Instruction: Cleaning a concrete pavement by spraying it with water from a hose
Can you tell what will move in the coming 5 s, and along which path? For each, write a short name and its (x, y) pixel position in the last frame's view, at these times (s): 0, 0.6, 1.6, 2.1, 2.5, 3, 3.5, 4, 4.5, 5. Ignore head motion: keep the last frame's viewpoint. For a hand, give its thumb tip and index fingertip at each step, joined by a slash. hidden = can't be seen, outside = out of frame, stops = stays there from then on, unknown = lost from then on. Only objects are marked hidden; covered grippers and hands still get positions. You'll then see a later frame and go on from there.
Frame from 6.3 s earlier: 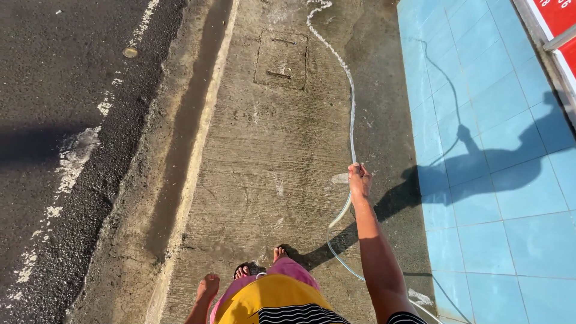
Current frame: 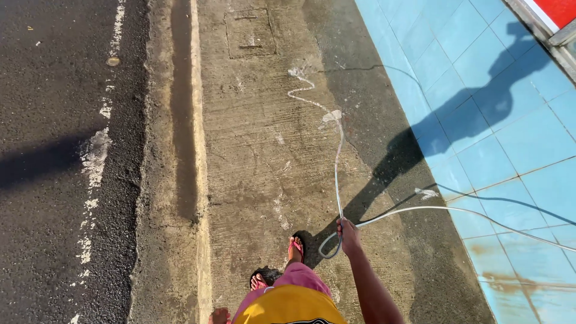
translucent water hose: (364, 223) (363, 226) (368, 239) (371, 244) (373, 235) (377, 233) (379, 235) (376, 245) (370, 249) (370, 247)
left hand: (231, 299)/(232, 303) (230, 286)/(234, 285) (228, 294)/(232, 296) (228, 298)/(232, 300) (230, 300)/(233, 304) (230, 303)/(234, 305) (231, 301)/(235, 307) (231, 300)/(234, 307) (225, 305)/(229, 303) (224, 306)/(225, 307)
right hand: (345, 216)/(338, 220) (342, 220)/(335, 225) (338, 187)/(331, 191) (338, 182)/(332, 185) (342, 172)/(334, 175) (346, 161)/(337, 166) (345, 167)/(337, 172) (340, 194)/(333, 198) (336, 228)/(330, 231) (353, 251)/(348, 251)

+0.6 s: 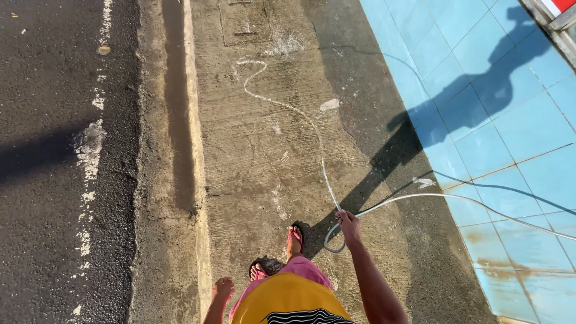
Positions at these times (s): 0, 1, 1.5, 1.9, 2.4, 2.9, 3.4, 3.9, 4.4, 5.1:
translucent water hose: (363, 213) (368, 226) (371, 231) (373, 222) (378, 220) (379, 222) (376, 232) (370, 236) (369, 234) (388, 222)
left hand: (232, 275)/(236, 273) (231, 282)/(235, 284) (231, 286)/(234, 288) (233, 288)/(236, 291) (233, 291)/(237, 292) (234, 289)/(238, 295) (234, 288)/(237, 294) (228, 293)/(232, 291) (227, 294)/(228, 295) (230, 286)/(232, 287)
right hand: (342, 208)/(335, 213) (338, 176)/(331, 179) (338, 170)/(331, 174) (342, 160)/(334, 163) (346, 149)/(337, 154) (345, 155)/(337, 160) (339, 182)/(333, 186) (336, 216)/(330, 219) (353, 238)/(348, 238) (376, 225)/(368, 224)

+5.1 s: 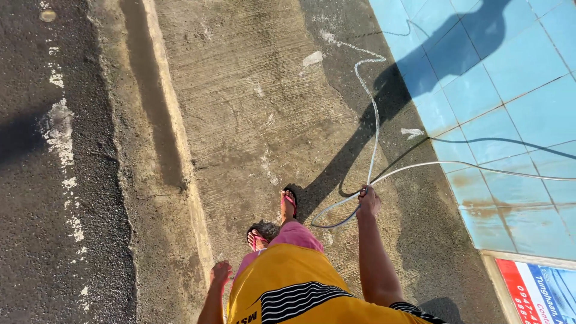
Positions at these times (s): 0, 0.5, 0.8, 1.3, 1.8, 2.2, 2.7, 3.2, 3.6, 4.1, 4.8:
translucent water hose: (380, 179) (385, 181) (391, 175) (388, 180) (381, 184) (381, 186) (380, 185) (380, 186) (377, 186) (369, 189) (372, 188)
right hand: (368, 183)/(360, 183) (361, 157)/(353, 158) (366, 154)/(357, 157) (365, 151)/(356, 153) (358, 144)/(347, 146) (363, 145)/(352, 147) (364, 148)/(355, 150) (361, 149)/(352, 150) (358, 147)/(348, 148) (333, 157)/(324, 161) (339, 157)/(331, 159)

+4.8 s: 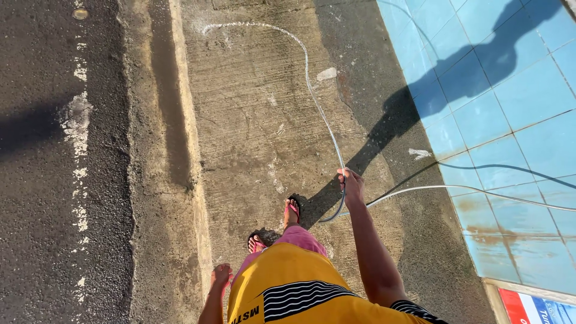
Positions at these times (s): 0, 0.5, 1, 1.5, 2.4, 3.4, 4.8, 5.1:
right hand: (345, 168)/(337, 169) (360, 171)/(351, 172) (371, 170)/(362, 168) (369, 170)/(360, 169) (360, 169)/(352, 169) (362, 171)/(353, 171) (357, 172)/(348, 172) (360, 167)/(350, 168)

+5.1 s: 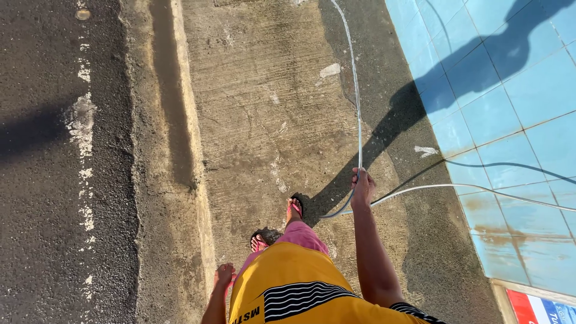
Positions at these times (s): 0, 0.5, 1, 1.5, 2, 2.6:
translucent water hose: (379, 201) (387, 191) (391, 175) (392, 160) (379, 146) (357, 148)
left hand: (232, 260)/(235, 260) (236, 247)/(238, 249) (279, 171)/(279, 169) (300, 132)/(300, 133) (225, 137)/(225, 139) (259, 85)/(262, 88)
right hand: (362, 168)/(352, 168) (375, 149)/(367, 147) (354, 109)/(346, 110) (372, 134)/(365, 136) (406, 159)/(400, 157) (390, 180)/(385, 175)

